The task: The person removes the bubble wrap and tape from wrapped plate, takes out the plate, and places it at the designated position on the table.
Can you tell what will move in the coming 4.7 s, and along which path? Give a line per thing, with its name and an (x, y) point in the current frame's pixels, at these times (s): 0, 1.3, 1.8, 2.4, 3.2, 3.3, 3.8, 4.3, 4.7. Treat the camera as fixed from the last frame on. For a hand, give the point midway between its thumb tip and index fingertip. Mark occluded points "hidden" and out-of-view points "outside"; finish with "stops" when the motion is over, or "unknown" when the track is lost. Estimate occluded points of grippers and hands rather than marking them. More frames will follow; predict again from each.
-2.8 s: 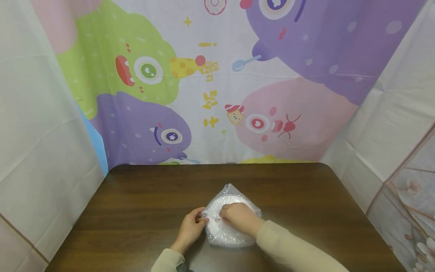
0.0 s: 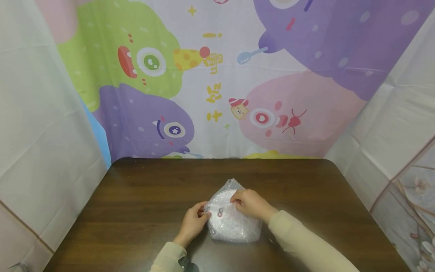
right hand: (231, 200) (219, 202) (220, 197) (227, 193) (238, 180) (237, 182) (237, 189) (249, 180) (259, 176)

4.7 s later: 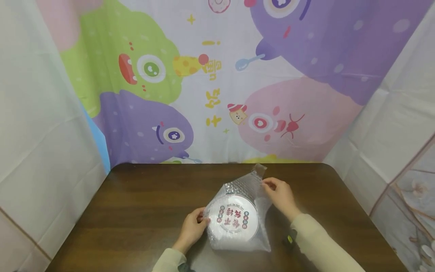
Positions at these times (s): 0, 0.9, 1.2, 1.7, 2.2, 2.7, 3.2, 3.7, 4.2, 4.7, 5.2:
clear bubble wrap sheet: (239, 214) (249, 216) (250, 218) (252, 219) (252, 220) (251, 221) (251, 222) (250, 222) (250, 223) (249, 223) (245, 222)
left hand: (207, 211) (207, 211) (207, 211) (207, 210) (207, 211) (207, 211) (207, 211) (207, 210) (207, 208) (208, 203) (237, 226)
right hand: (258, 181) (267, 187) (268, 184) (269, 185) (266, 202) (266, 214) (262, 218) (256, 215) (255, 220) unknown

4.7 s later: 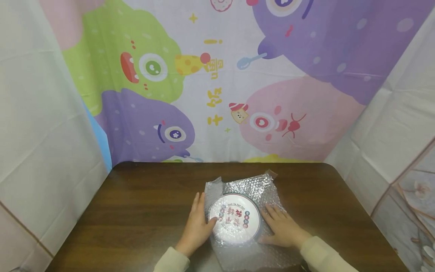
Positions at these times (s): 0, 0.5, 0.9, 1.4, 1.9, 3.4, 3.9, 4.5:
clear bubble wrap sheet: (250, 222) (246, 221) (246, 222) (246, 221) (244, 222) (240, 222) (236, 222) (235, 223)
left hand: (209, 202) (238, 225) (238, 235) (233, 240) (224, 230) (192, 235) (183, 231) (183, 228)

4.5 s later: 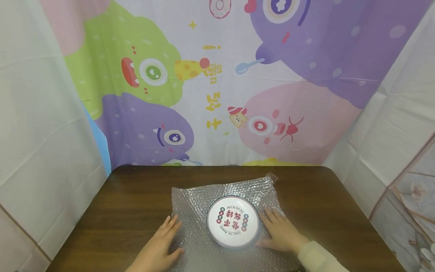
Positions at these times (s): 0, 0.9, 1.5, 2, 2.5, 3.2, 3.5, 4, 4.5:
white plate with red lettering: (233, 221) (233, 221) (233, 221) (233, 221) (233, 221) (233, 221) (233, 221) (233, 221) (243, 207)
left hand: (183, 231) (189, 236) (192, 236) unknown
right hand: (254, 223) (254, 223) (263, 211) (258, 178) (245, 184) (247, 203) (248, 204) (248, 203) (259, 193)

